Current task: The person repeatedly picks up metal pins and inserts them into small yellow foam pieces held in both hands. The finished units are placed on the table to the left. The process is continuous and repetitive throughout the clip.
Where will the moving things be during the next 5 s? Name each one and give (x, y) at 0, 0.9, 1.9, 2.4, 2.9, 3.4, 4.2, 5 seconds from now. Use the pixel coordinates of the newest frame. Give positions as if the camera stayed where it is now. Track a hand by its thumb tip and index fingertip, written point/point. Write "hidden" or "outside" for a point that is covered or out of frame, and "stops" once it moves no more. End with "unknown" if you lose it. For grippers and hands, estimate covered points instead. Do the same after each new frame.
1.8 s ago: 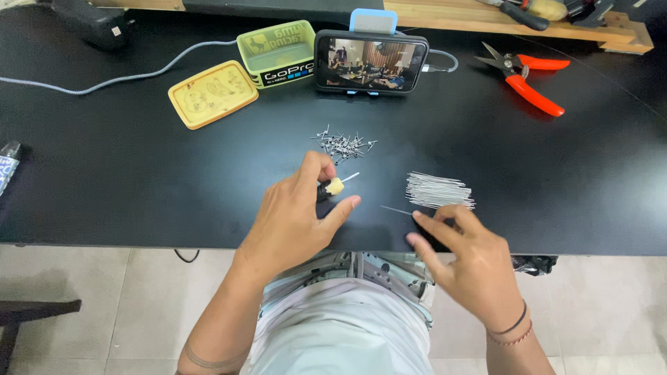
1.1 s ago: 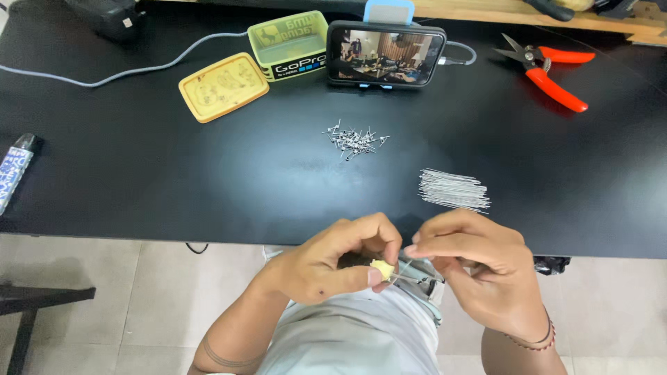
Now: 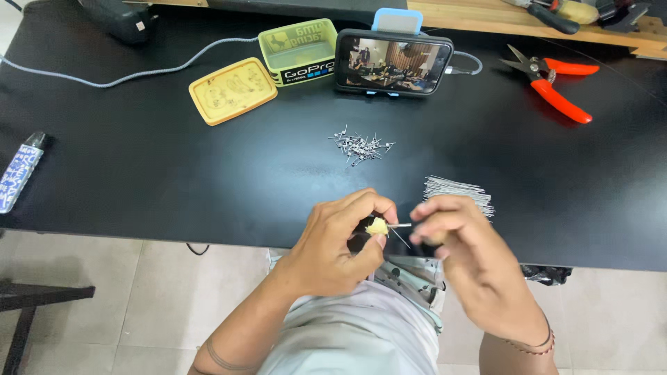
black-handled rod tool with yellow collar: (374, 226) (389, 230) (386, 220) (388, 223) (372, 203) (357, 184) (362, 210) (397, 261)
pale yellow winding tool: (429, 240) (420, 230) (415, 219) (414, 218) (482, 222) hidden hidden hidden
thin metal pin: (400, 237) (403, 222) (399, 218) hidden hidden hidden hidden hidden
left hand: (377, 236)/(389, 225) (391, 243)/(389, 218) (380, 226)/(394, 212) (370, 216)/(381, 223) (315, 182)/(342, 149) (368, 192)/(357, 180) (374, 220)/(367, 203) (403, 266)/(405, 256)
right hand: (455, 249)/(421, 241) (430, 223)/(441, 238) (429, 201)/(443, 243) (427, 193)/(436, 248) (457, 212)/(451, 202) (466, 212)/(466, 205) (464, 216)/(463, 218) (446, 236)/(425, 248)

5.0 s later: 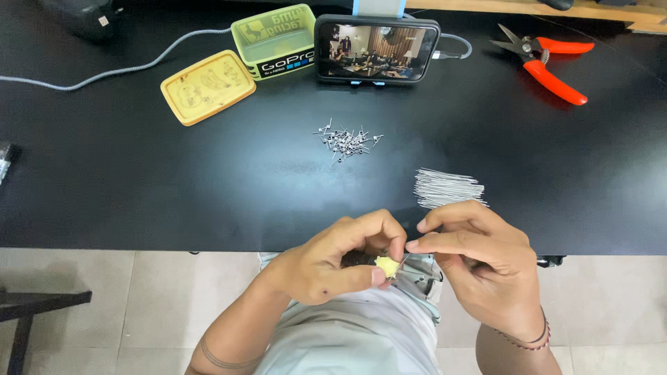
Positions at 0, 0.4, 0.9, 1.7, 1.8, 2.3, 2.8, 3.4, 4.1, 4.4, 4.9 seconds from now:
black-handled rod tool with yellow collar: (384, 267) (381, 251) (370, 229) (386, 235) (393, 241) (392, 232) (389, 229) (385, 223) (328, 173) (355, 216) (389, 266)
pale yellow winding tool: hidden hidden (439, 219) (419, 234) (424, 239) (419, 230) (415, 226) (418, 219) (492, 227) (495, 232) (484, 245)
thin metal pin: (401, 262) (395, 262) (395, 236) (400, 229) (405, 206) (402, 228) (400, 224) (398, 218) hidden hidden hidden
left hand: (389, 273)/(392, 260) (387, 261)/(396, 244) (380, 241)/(384, 228) (392, 248)/(389, 224) (395, 255)/(404, 228) (391, 237)/(412, 220) (385, 236)/(409, 213) (386, 229)/(383, 216) (355, 193)/(326, 165) (375, 237)/(363, 207) (394, 271)/(397, 262)
right hand: (435, 235)/(413, 249) (436, 235)/(413, 245) (439, 234)/(442, 219) (428, 230)/(436, 238) (440, 214)/(456, 257) (438, 206)/(442, 255) (435, 198)/(434, 244) (420, 225)/(420, 209) (464, 204)/(461, 208) (460, 215)/(453, 195) (436, 238)/(418, 250)

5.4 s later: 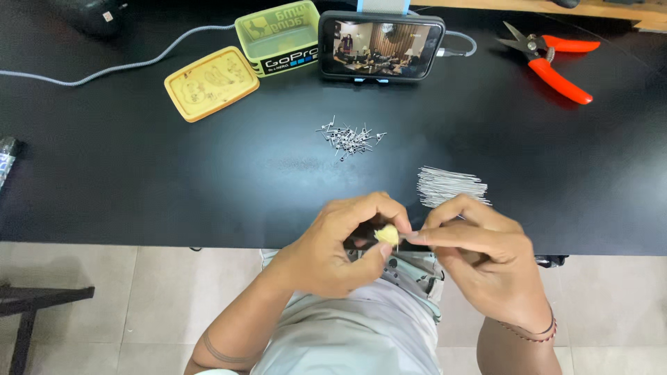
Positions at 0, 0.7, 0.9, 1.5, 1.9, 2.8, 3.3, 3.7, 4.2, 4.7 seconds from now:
black-handled rod tool with yellow collar: (385, 234) (381, 220) (386, 220) (401, 230) (393, 224) (388, 217) (361, 180) (341, 151) (388, 244) (393, 262)
pale yellow winding tool: (472, 255) (440, 212) (429, 217) (427, 228) (422, 224) (416, 214) (488, 216) (490, 230) (492, 251) (471, 242)
thin metal pin: (399, 244) (404, 225) (407, 228) (407, 207) (407, 224) (400, 215) hidden hidden hidden hidden
left hand: (388, 244)/(405, 233) (390, 235)/(395, 217) (392, 231)/(400, 219) (397, 236)/(423, 213) (391, 229)/(398, 218) (379, 212)/(382, 215) (311, 171)/(333, 143) (341, 161)/(337, 152) (393, 259)/(398, 237) (396, 264)/(398, 255)
right hand: (435, 236)/(411, 240) (442, 229)/(447, 198) (433, 233)/(446, 202) (444, 207)/(442, 232) (442, 202)/(452, 246) (435, 189)/(440, 237) (464, 205)/(450, 198) (462, 209)/(460, 212) (441, 234)/(436, 233) (424, 249)/(421, 251)

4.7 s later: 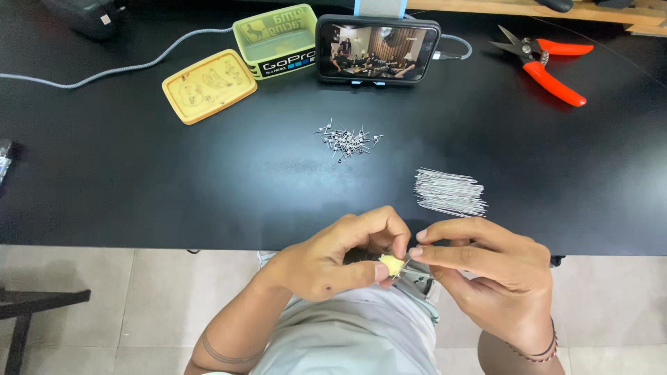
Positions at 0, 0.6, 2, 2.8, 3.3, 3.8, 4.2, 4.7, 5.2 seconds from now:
black-handled rod tool with yellow collar: (389, 265) (379, 225) (393, 227) (386, 219) (378, 202) (337, 161) (344, 193) (382, 262) (383, 257)
pale yellow winding tool: (465, 245) (443, 236) (421, 224) (416, 216) (451, 204) hidden hidden hidden hidden
thin metal pin: (404, 266) (407, 233) (405, 205) (399, 224) hidden hidden hidden hidden hidden
left hand: (391, 267)/(394, 258) (380, 237)/(394, 222) (393, 231)/(390, 222) (387, 225)/(387, 209) (376, 215)/(376, 196) (335, 173)/(334, 163) (354, 202)/(341, 191) (384, 266)/(389, 256) (382, 263)/(390, 251)
right hand: (419, 252)/(417, 253) (444, 243)/(421, 229) (437, 211)/(439, 238) (424, 218)/(425, 210) (455, 210)/(448, 191) (453, 209)/(451, 214) (456, 200)/(453, 201) (434, 236)/(414, 247) (431, 236)/(410, 248)

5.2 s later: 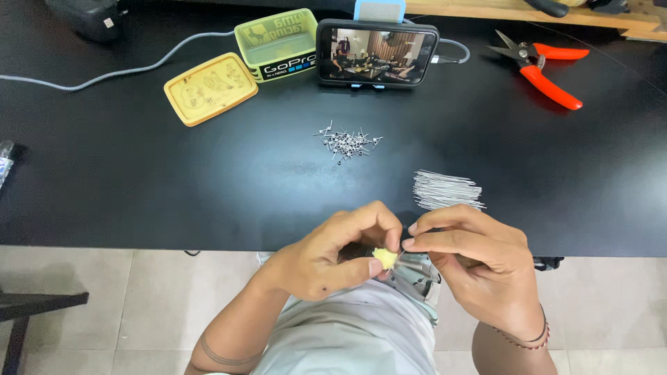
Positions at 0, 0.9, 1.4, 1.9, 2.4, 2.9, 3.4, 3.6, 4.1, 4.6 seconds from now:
black-handled rod tool with yellow collar: (382, 257) (379, 221) (386, 227) (384, 225) (383, 222) (386, 222) (373, 218) (367, 217) (352, 212) (390, 264)
pale yellow winding tool: hidden (423, 216) (416, 226) (414, 223) (411, 222) (411, 219) (465, 208) (471, 215) (488, 233) (475, 264)
thin metal pin: (395, 261) (399, 226) (398, 231) (397, 235) (396, 221) (396, 220) (361, 172) hidden hidden hidden
left hand: (381, 263)/(390, 251) (385, 234)/(393, 217) (390, 240)/(388, 217) (386, 233)/(385, 215) (385, 228)/(386, 215) (372, 220)/(381, 220) (353, 199)/(347, 162) (341, 182)/(311, 146) (367, 221)/(358, 205) (394, 268)/(396, 259)
right hand: (430, 237)/(409, 249) (429, 231)/(430, 202) (424, 223)/(429, 230) (422, 224)/(422, 218) (424, 203)/(439, 244) (425, 200)/(441, 237) (457, 205)/(444, 188) (451, 214)/(450, 203) (457, 215)/(454, 218) (431, 244)/(416, 251)

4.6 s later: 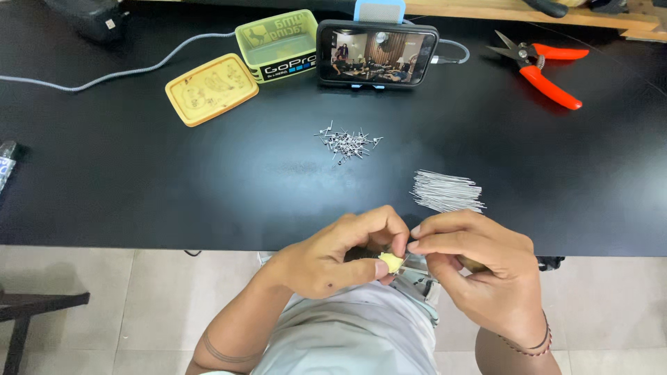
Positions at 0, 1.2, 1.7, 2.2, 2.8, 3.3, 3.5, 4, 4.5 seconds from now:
black-handled rod tool with yellow collar: (388, 262) (383, 222) (387, 225) (392, 233) (395, 229) (390, 223) (384, 217) (387, 220) hidden
pale yellow winding tool: (472, 262) (436, 217) (419, 223) (420, 234) (420, 227) (413, 219) (413, 215) (414, 217) (476, 230)
thin metal pin: (402, 261) (403, 228) (404, 240) (405, 203) (401, 209) (398, 214) (396, 216) (399, 215) hidden
left hand: (392, 266)/(394, 258) (390, 235)/(398, 221) (394, 237)/(400, 222) (393, 245)/(398, 220) (390, 234)/(424, 210) (387, 228)/(411, 208) (382, 222)/(385, 210) (389, 222)/(384, 219) (313, 180)/(329, 152)
right hand: (429, 243)/(413, 250) (441, 233)/(444, 202) (432, 229)/(429, 222) (434, 221)/(449, 248) (440, 206)/(410, 221) (429, 209)/(419, 202) (420, 216)/(420, 214) (422, 214)/(416, 220) (449, 214)/(442, 208)

